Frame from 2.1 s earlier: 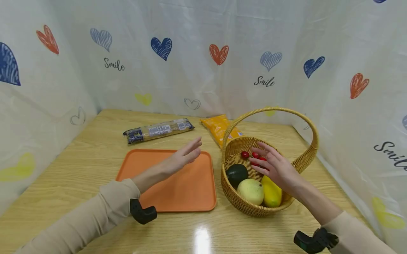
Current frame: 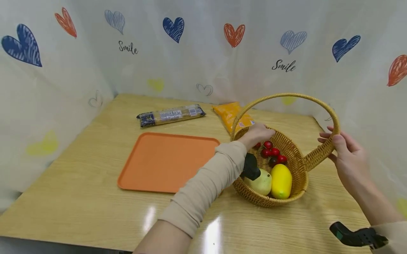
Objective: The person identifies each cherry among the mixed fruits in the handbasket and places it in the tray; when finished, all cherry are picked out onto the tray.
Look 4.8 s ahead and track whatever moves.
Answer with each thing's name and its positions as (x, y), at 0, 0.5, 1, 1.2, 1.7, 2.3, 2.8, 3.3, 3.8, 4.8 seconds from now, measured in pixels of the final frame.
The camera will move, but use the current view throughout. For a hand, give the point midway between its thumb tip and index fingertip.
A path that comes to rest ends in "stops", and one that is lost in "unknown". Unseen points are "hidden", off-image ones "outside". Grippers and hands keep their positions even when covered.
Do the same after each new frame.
dark red cherry: (256, 145) hidden hidden hidden hidden (270, 154) (249, 159) (213, 151) (210, 144) (206, 146)

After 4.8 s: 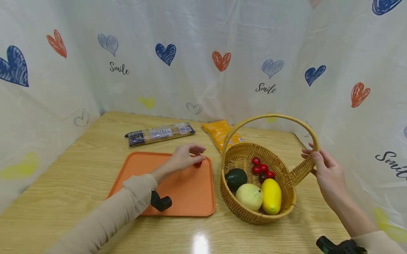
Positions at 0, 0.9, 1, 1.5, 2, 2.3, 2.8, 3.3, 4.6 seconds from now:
left hand: (204, 156) (251, 175) (257, 172) (272, 162) (271, 156) (267, 155) (258, 157) (264, 164) (261, 168)

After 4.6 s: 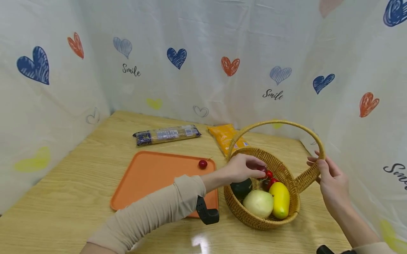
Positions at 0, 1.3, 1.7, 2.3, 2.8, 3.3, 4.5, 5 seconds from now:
red cherry with dark patch: (263, 170) (182, 152) (180, 154) (177, 160) stops
left hand: (266, 173) (181, 151) (178, 152) (180, 154) (206, 159) (253, 173) (274, 162) unknown

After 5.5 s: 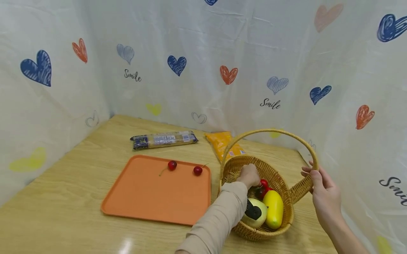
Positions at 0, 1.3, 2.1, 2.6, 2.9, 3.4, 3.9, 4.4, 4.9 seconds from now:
red cherry: hidden (260, 176) (241, 190) (198, 173) (181, 167) (151, 158) (150, 159) (148, 159) (146, 160)
left hand: (258, 184) (268, 176) (246, 193) (201, 173) (182, 165) (151, 155) (145, 158) (145, 158) (152, 150)

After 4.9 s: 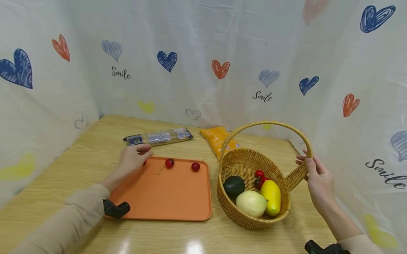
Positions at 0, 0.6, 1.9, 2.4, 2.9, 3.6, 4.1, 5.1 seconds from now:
bright red cherry: (259, 174) (259, 174) (259, 174) (259, 174) (259, 174) (259, 174) (259, 171) (259, 164)
left hand: (149, 150) (184, 155) (256, 175) (270, 171) (273, 163) (262, 164) unknown

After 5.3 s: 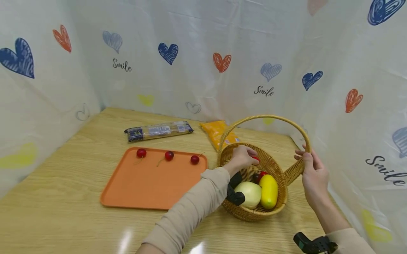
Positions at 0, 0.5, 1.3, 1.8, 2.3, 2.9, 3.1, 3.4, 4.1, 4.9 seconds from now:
bright red cherry: (256, 159) (257, 161) (242, 181) (202, 179) (190, 185) (189, 187) (188, 189) (188, 189) hidden hidden
left hand: (258, 160) (260, 161) (245, 181) (205, 178) (193, 185) (191, 187) (193, 179) (206, 171) (253, 177) (272, 166)

